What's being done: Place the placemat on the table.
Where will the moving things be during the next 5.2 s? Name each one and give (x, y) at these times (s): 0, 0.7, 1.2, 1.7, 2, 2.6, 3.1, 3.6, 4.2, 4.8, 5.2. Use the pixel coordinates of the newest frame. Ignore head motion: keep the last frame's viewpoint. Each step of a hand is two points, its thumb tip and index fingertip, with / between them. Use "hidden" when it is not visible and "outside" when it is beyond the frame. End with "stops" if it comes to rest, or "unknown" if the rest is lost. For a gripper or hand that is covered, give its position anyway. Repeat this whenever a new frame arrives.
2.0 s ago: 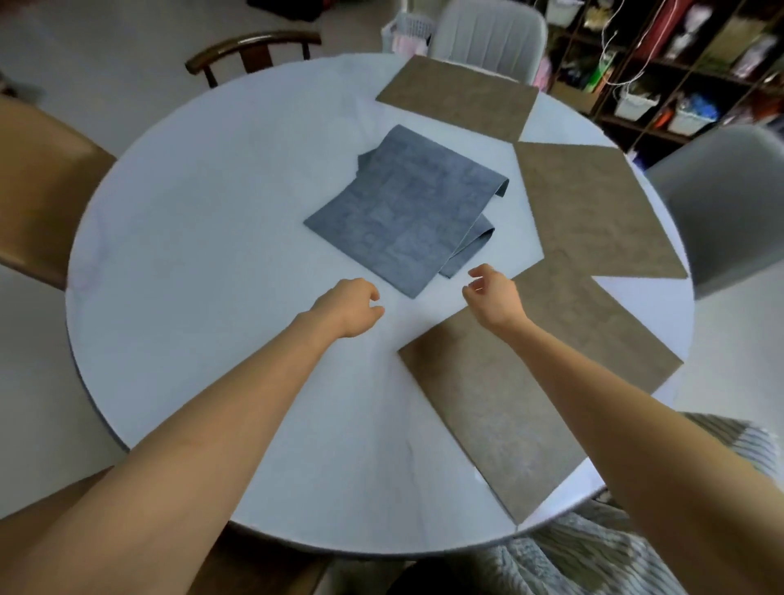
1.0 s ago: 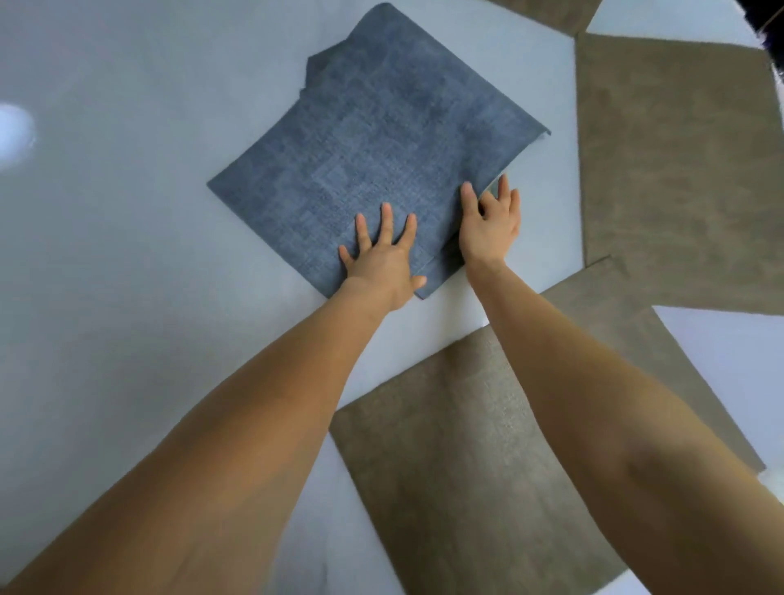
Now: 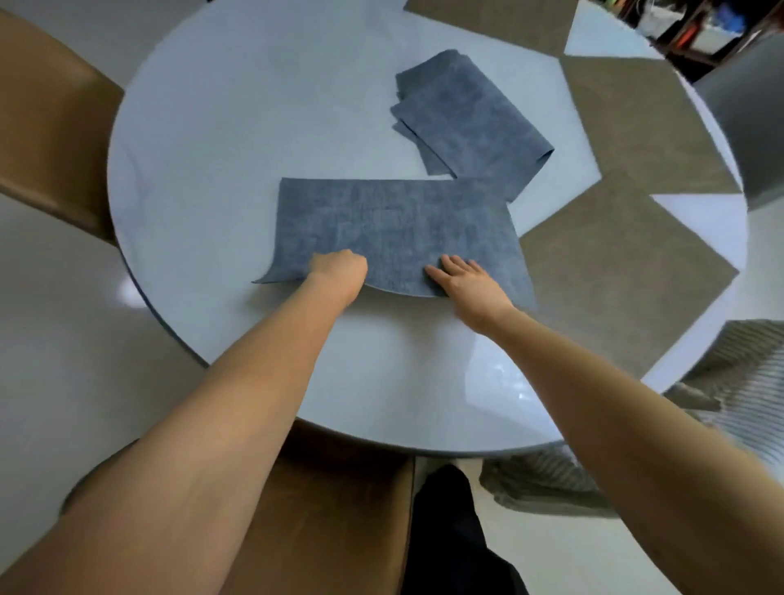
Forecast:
blue-gray placemat: (396, 233) (359, 282) (337, 315) (333, 320) (332, 321) (332, 325) (335, 322) (331, 326) (340, 320) (345, 320) (341, 326)
left hand: (339, 278)/(355, 273) (301, 350)/(340, 307) (278, 381)/(319, 338) (270, 385)/(312, 343) (265, 387)/(310, 345) (265, 388)/(308, 347) (309, 387)/(302, 323) (322, 395)/(300, 325) (405, 455)/(413, 346) (414, 457)/(418, 343) (382, 365)/(365, 307)
right hand: (460, 287)/(431, 256) (407, 374)/(401, 356) (382, 410)/(379, 394) (374, 415)/(371, 400) (369, 416)/(369, 402) (369, 418)/(367, 404) (341, 386)/(385, 362) (379, 371)/(410, 351) (459, 373)/(463, 381) (462, 363)/(464, 370) (405, 361)/(434, 325)

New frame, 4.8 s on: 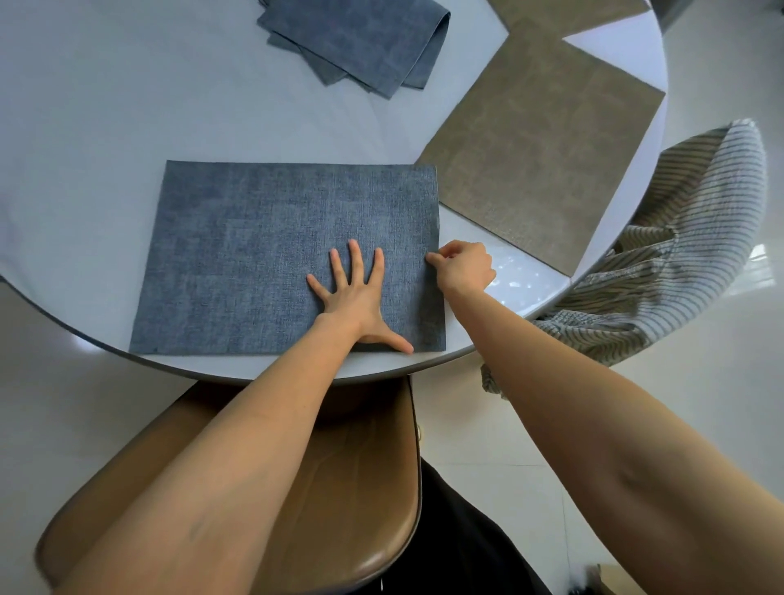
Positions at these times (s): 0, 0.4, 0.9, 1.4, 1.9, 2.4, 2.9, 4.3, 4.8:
blue-gray placemat: (294, 254) (340, 270) stops
blue-gray placemat: (358, 37) (358, 37) (358, 37) (358, 37) (358, 37) (358, 37) (358, 37) outside outside
left hand: (413, 354)/(378, 249) (350, 283)/(309, 231) (283, 315)/(226, 265) (82, 332)/(100, 311) outside/(15, 163) (33, 61)/(69, 43) (189, 23)/outside outside outside
right hand: (428, 252)/(432, 258) (371, 270)/(386, 223) (299, 308)/(310, 262) (202, 316)/(218, 320) (167, 205)/(175, 213) (180, 108)/(208, 113) (310, 64)/(333, 72) outside outside

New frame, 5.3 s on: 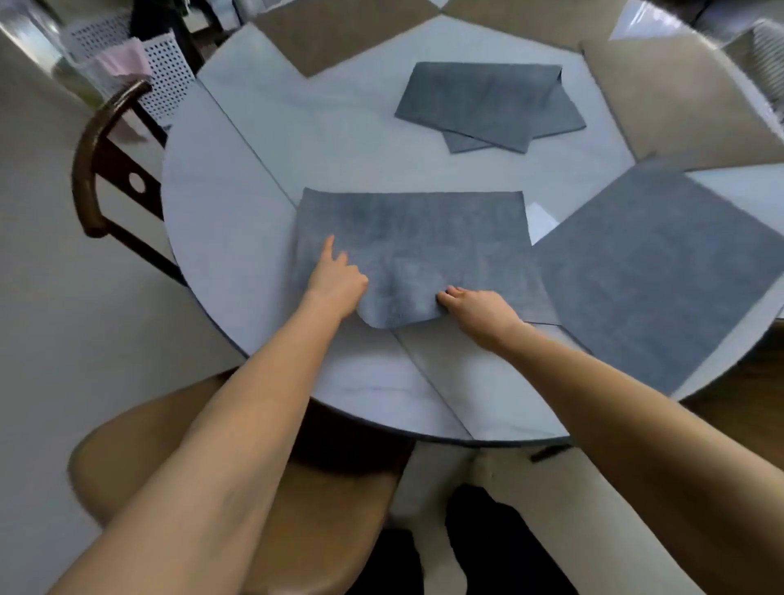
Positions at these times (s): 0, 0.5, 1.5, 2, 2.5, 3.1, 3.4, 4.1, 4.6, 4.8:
blue-gray placemat: (419, 252) (404, 261) (362, 289) (351, 296) (360, 306) (350, 295) (354, 295) (340, 283) stops
left hand: (348, 283)/(351, 281) (343, 301)/(362, 284) (290, 341)/(318, 304) (277, 344)/(309, 310) (251, 275)/(244, 275) (244, 300)/(233, 301) (243, 300)/(236, 298) (233, 298)/(215, 303) (230, 297)/(206, 297) (234, 298)/(227, 289)
right hand: (458, 301)/(443, 289) (451, 326)/(432, 310) (382, 376)/(356, 375) (365, 388)/(342, 390) (302, 312)/(310, 307) (255, 266)/(278, 264) (255, 260)/(279, 258) (277, 249)/(281, 248) (274, 244)/(280, 246) (252, 241)/(272, 228)

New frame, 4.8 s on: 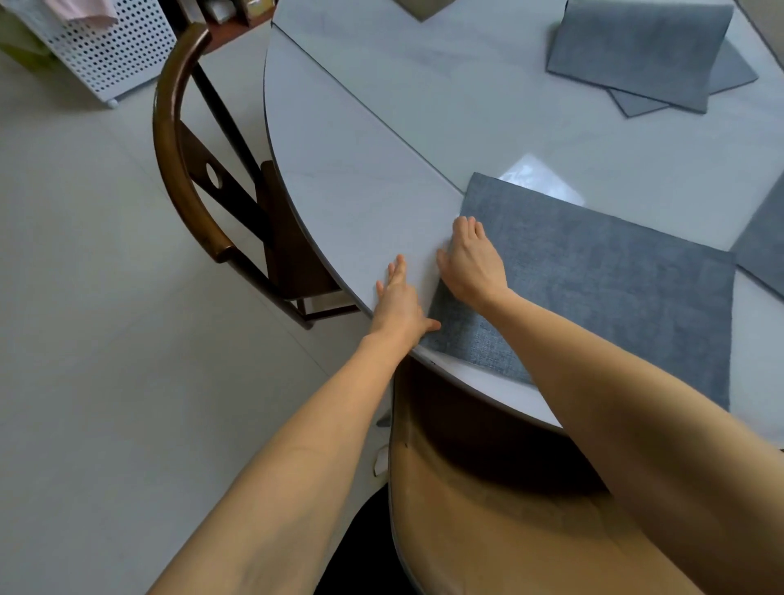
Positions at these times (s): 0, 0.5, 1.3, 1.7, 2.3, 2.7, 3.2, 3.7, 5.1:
blue-gray placemat: (588, 292) (563, 298) (595, 306) (592, 307) (582, 316) stops
blue-gray placemat: (641, 52) (641, 52) (641, 52) (641, 52) (641, 52) (641, 52) (641, 52) (641, 52) (506, 71)
left hand: (439, 322)/(414, 310) (488, 313)/(482, 270) (717, 458)/(705, 356) (715, 456)/(705, 359) (572, 390)/(565, 346) (380, 232)/(383, 204) (321, 93)/(331, 87) (453, 66)/(457, 42) outside/(444, 14)
right hand: (442, 248)/(456, 228) (569, 300)/(574, 288) (711, 417)/(712, 420) (721, 429)/(720, 434) (670, 397)/(671, 387) (492, 252)/(490, 261) (477, 181)/(475, 192) (546, 52)/(570, 49) outside

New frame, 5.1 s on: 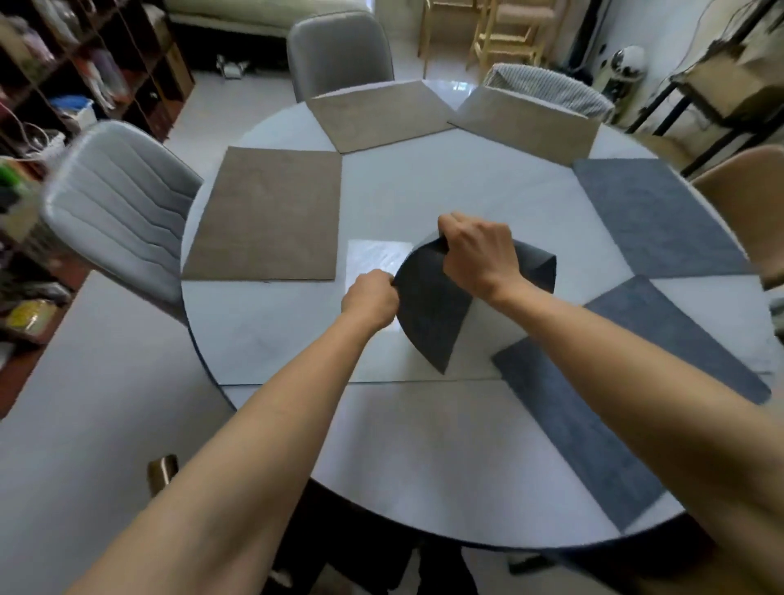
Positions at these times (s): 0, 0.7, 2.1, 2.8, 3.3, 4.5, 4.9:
blue-gray placemat: (451, 288) (446, 343) (378, 365) (369, 379) (363, 396) (334, 383) (348, 379)
left hand: (390, 288)/(392, 293) (409, 289)/(417, 298) (295, 418)/(339, 389) (282, 438)/(332, 404) (237, 361)/(235, 348) (269, 402)/(280, 360) (389, 499)/(408, 436)
right hand: (464, 243)/(456, 244) (520, 375)/(516, 384) (422, 489)/(430, 438) (411, 520)/(421, 455) (279, 431)/(303, 387) (294, 424)/(307, 411) (449, 490)/(473, 508)

